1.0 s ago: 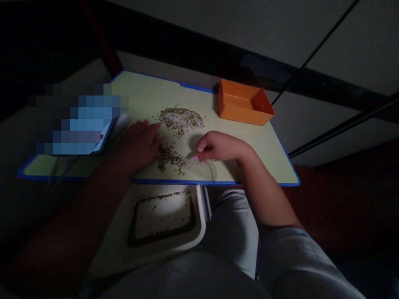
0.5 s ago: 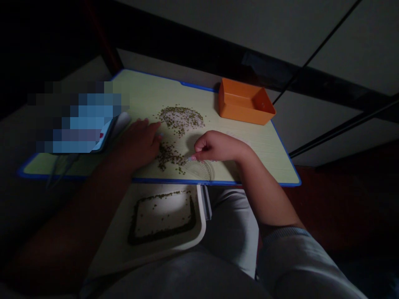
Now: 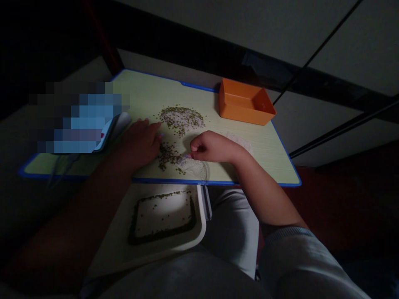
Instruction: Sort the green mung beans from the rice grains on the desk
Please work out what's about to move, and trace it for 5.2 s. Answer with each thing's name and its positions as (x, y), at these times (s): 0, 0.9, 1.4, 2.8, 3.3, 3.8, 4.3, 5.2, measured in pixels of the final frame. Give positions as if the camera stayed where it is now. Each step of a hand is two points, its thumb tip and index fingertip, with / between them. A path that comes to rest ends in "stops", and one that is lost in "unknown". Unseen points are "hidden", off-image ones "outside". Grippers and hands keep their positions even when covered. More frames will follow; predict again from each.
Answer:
clear plastic protractor: (193, 166) (197, 164) (195, 164) (190, 172) (189, 172) (190, 173) (196, 153) (178, 161)
right hand: (188, 156)/(201, 156) (187, 156)/(198, 158) (186, 156)/(197, 158) (180, 163)/(190, 164) (179, 163)/(189, 165) (178, 166)/(189, 167) (189, 144)/(200, 147) (168, 150)/(174, 154)

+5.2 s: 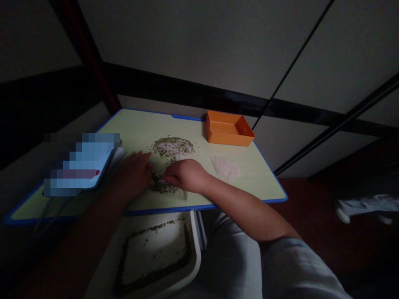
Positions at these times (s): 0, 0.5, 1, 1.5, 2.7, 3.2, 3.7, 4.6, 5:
clear plastic protractor: (171, 189) (187, 178) (189, 171) (184, 180) (198, 184) (194, 180) (194, 182) (191, 188) (189, 189)
right hand: (161, 180)/(167, 182) (180, 170)/(187, 174) (185, 163)/(192, 168) (178, 173)/(186, 177) (188, 179)/(198, 177) (186, 174)/(194, 176) (184, 175)/(193, 177) (181, 183)/(195, 181) (180, 183)/(193, 182)

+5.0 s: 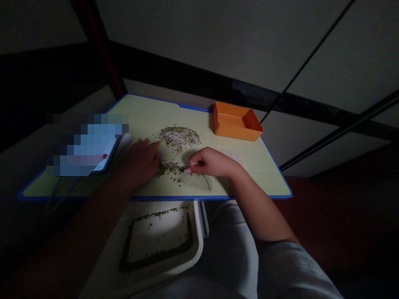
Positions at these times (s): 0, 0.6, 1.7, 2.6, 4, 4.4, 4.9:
clear plastic protractor: (195, 179) (201, 177) (203, 177) (194, 181) (202, 179) (201, 179) (197, 181)
right hand: (186, 172)/(199, 172) (193, 170)/(203, 171) (195, 169)/(203, 172) (185, 173)/(199, 173) (193, 170)/(202, 174) (192, 170)/(200, 174) (189, 173)/(200, 175)

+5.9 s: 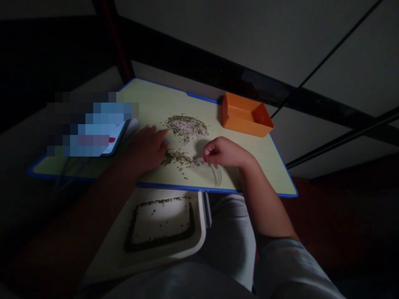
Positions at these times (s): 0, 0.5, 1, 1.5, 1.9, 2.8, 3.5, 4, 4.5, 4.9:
right hand: (200, 161)/(207, 166) (201, 159)/(208, 164) (199, 157)/(208, 162) (195, 159)/(205, 162) (195, 163)/(206, 165) (194, 163)/(204, 166) (195, 160)/(204, 163) (194, 162)/(204, 164) (190, 162)/(203, 165) (191, 163)/(203, 166)

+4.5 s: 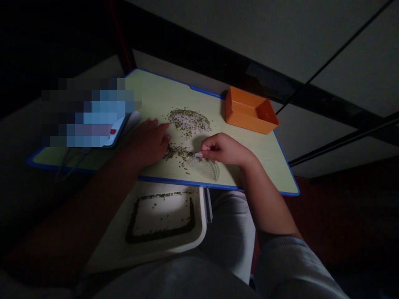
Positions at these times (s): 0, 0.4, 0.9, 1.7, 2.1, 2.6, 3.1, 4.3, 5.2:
clear plastic protractor: (203, 166) (202, 168) (202, 166) (202, 166) (196, 161) (194, 157) (195, 158) (188, 171) (187, 170)
right hand: (193, 157)/(206, 160) (193, 158)/(205, 162) (195, 156)/(205, 160) (195, 155)/(205, 159) (190, 150)/(200, 155) (187, 147)/(192, 152) (184, 148)/(189, 153) (175, 162)/(184, 167) (173, 159)/(177, 166)

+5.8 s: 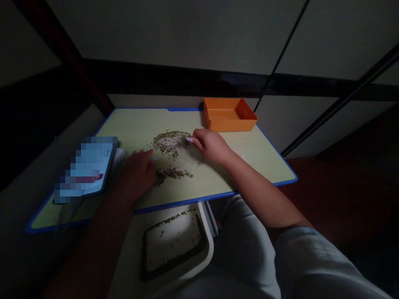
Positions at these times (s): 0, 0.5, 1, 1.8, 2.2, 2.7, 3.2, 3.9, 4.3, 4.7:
clear plastic protractor: (195, 150) (189, 155) (185, 161) (185, 161) (186, 156) (179, 158) (183, 153) (171, 164) (167, 169) (173, 169)
left hand: (152, 159)/(154, 151) (127, 147)/(143, 144) unknown
right hand: (188, 139)/(191, 145) (184, 150)/(189, 150) (185, 156)/(188, 157) (180, 159)/(185, 156) (192, 155)/(186, 152) (178, 154)/(177, 152) (187, 154)/(180, 151) (169, 163)/(169, 164) (165, 168)/(160, 174) (172, 168)/(166, 175)

